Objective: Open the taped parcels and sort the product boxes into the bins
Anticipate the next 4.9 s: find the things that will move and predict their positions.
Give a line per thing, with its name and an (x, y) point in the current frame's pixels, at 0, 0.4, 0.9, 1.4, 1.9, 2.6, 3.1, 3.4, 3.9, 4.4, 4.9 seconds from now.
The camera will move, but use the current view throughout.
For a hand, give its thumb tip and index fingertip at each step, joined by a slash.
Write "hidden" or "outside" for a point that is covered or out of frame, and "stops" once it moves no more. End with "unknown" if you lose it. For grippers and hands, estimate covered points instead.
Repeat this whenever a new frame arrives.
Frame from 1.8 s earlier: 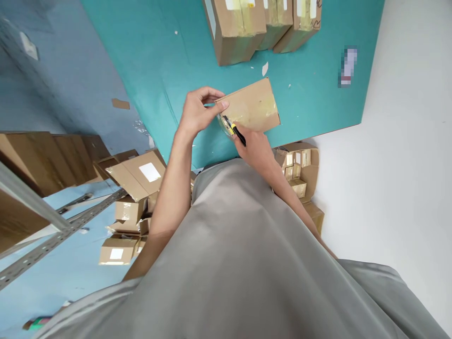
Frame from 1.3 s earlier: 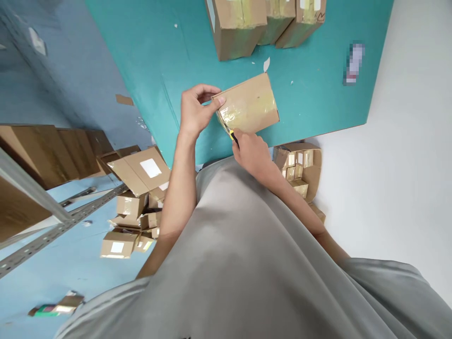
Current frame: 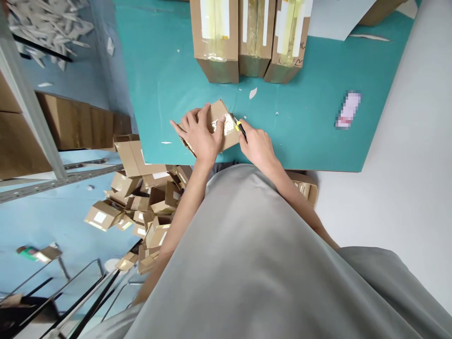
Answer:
small taped cardboard parcel: (210, 129) (208, 131) (211, 133) (218, 136) (208, 134) (199, 140) (204, 139) (203, 141) (208, 141) (249, 142) (253, 139)
black and yellow utility knife: (242, 130) (236, 130) (242, 143) (269, 134) (278, 131) (287, 153) stops
left hand: (224, 117)/(211, 105) (220, 116)/(212, 109) (224, 121)/(214, 109) (218, 124)/(207, 108) (188, 138)/(175, 130) (178, 141)/(172, 129) (184, 139)/(177, 128) (185, 138)/(179, 128) unknown
right hand: (241, 133)/(239, 117) (234, 136)/(237, 115) (241, 145)/(242, 135) (267, 138)/(268, 128) (273, 136)/(276, 127) (221, 162)/(222, 147) (222, 162)/(222, 138) (222, 165)/(223, 141) (228, 162)/(236, 127) (260, 149)/(269, 127) (285, 134)/(279, 135)

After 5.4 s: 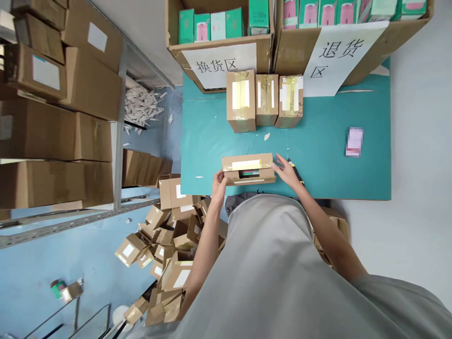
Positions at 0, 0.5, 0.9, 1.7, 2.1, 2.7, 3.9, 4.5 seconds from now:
green and pink product box: (249, 173) (249, 173) (249, 173) (249, 173) (249, 173) (245, 172) (235, 144) hidden
left hand: (227, 177)/(222, 168) (239, 189)/(217, 173) (238, 187)/(237, 167) (222, 179)/(223, 171) (232, 175)/(236, 165) (234, 170)/(237, 164) (218, 146)/(200, 126) (192, 97)/(168, 86)
right hand: (269, 164)/(272, 154) (267, 146)/(268, 153) (264, 146)/(261, 145) (274, 166)/(270, 165) (271, 166)/(269, 165) (257, 169)/(253, 170) (242, 157)/(249, 136) (201, 70)/(233, 36)

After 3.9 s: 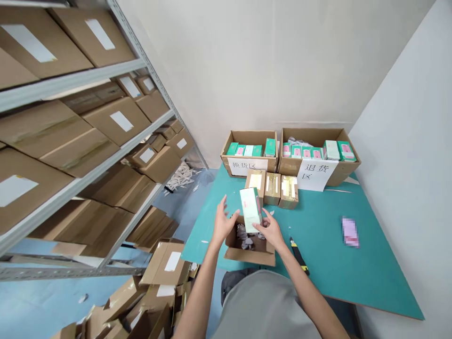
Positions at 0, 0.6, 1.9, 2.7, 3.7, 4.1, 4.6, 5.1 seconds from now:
green and pink product box: (251, 210) (245, 158) (254, 171) (266, 163) (263, 169) (270, 174) (266, 173) (272, 181)
left hand: (238, 211)/(230, 196) (240, 185)/(229, 179) (255, 202)/(230, 191) (251, 192)/(234, 185) (253, 196)/(233, 184) (257, 202)/(240, 188) (255, 199)/(233, 188) (260, 207)/(242, 196)
right hand: (252, 223)/(260, 208) (248, 179)/(259, 169) (248, 199)/(257, 184) (268, 189)/(271, 174) (265, 194)/(268, 177) (265, 195)/(270, 178) (261, 195)/(266, 174) (270, 190)/(277, 170)

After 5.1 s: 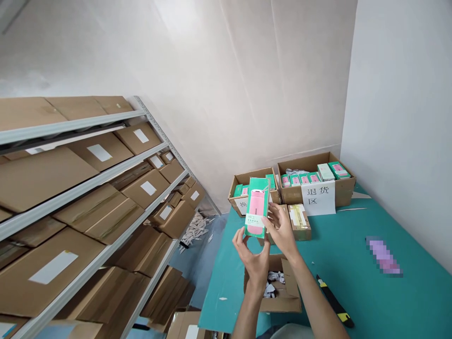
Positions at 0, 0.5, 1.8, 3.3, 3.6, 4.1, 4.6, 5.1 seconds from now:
green and pink product box: (257, 207) (268, 221) (253, 225) (275, 232) (288, 225) (296, 208) (296, 185) (304, 162)
left hand: (263, 235)/(244, 228) (266, 249)/(252, 243) (234, 220)/(238, 221) (288, 231)/(279, 219) (303, 237)/(297, 227) (297, 221)/(291, 218) (296, 197)/(292, 199) (313, 175)/(314, 172)
right hand: (263, 216)/(268, 199) (276, 211)/(278, 198) (249, 242)/(258, 233) unknown

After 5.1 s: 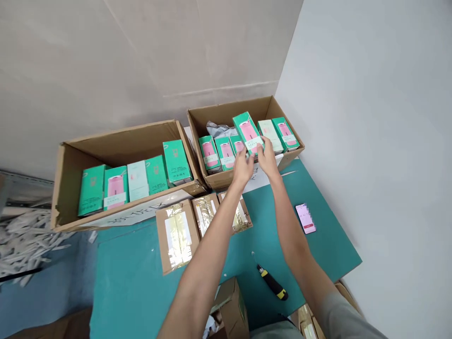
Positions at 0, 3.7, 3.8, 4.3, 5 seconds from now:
green and pink product box: (249, 135) (259, 144) stops
right hand: (258, 145)/(258, 138) (219, 337)/outside (225, 319)/(221, 319) (236, 245)/(247, 224) (231, 230)/(241, 212)

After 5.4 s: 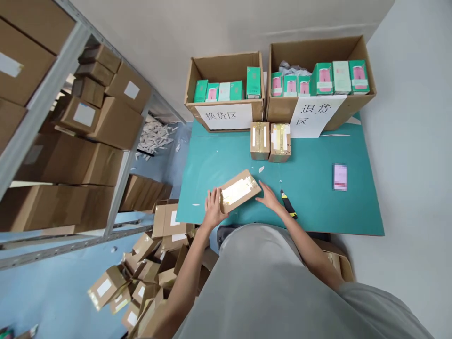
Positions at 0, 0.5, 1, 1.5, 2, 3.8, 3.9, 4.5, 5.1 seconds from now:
larger taped parcel with white labels: (238, 191) (238, 198) (233, 205) (233, 205) (231, 202) (233, 204) stops
left hand: (229, 213)/(218, 189) (229, 215)/(225, 208) (213, 208)/(216, 208) (214, 222)/(216, 214) (208, 206)/(209, 204) (209, 218)/(213, 216) (211, 221)/(213, 218) (205, 207)/(208, 206) (204, 212)/(207, 206)
right hand: (254, 198)/(257, 181) (253, 210)/(255, 198) (248, 210)/(248, 209) (248, 222)/(249, 222) (249, 205)/(251, 203) (251, 218)/(253, 216) (249, 221)/(252, 218) (246, 208)/(249, 205) (253, 216)/(255, 212)

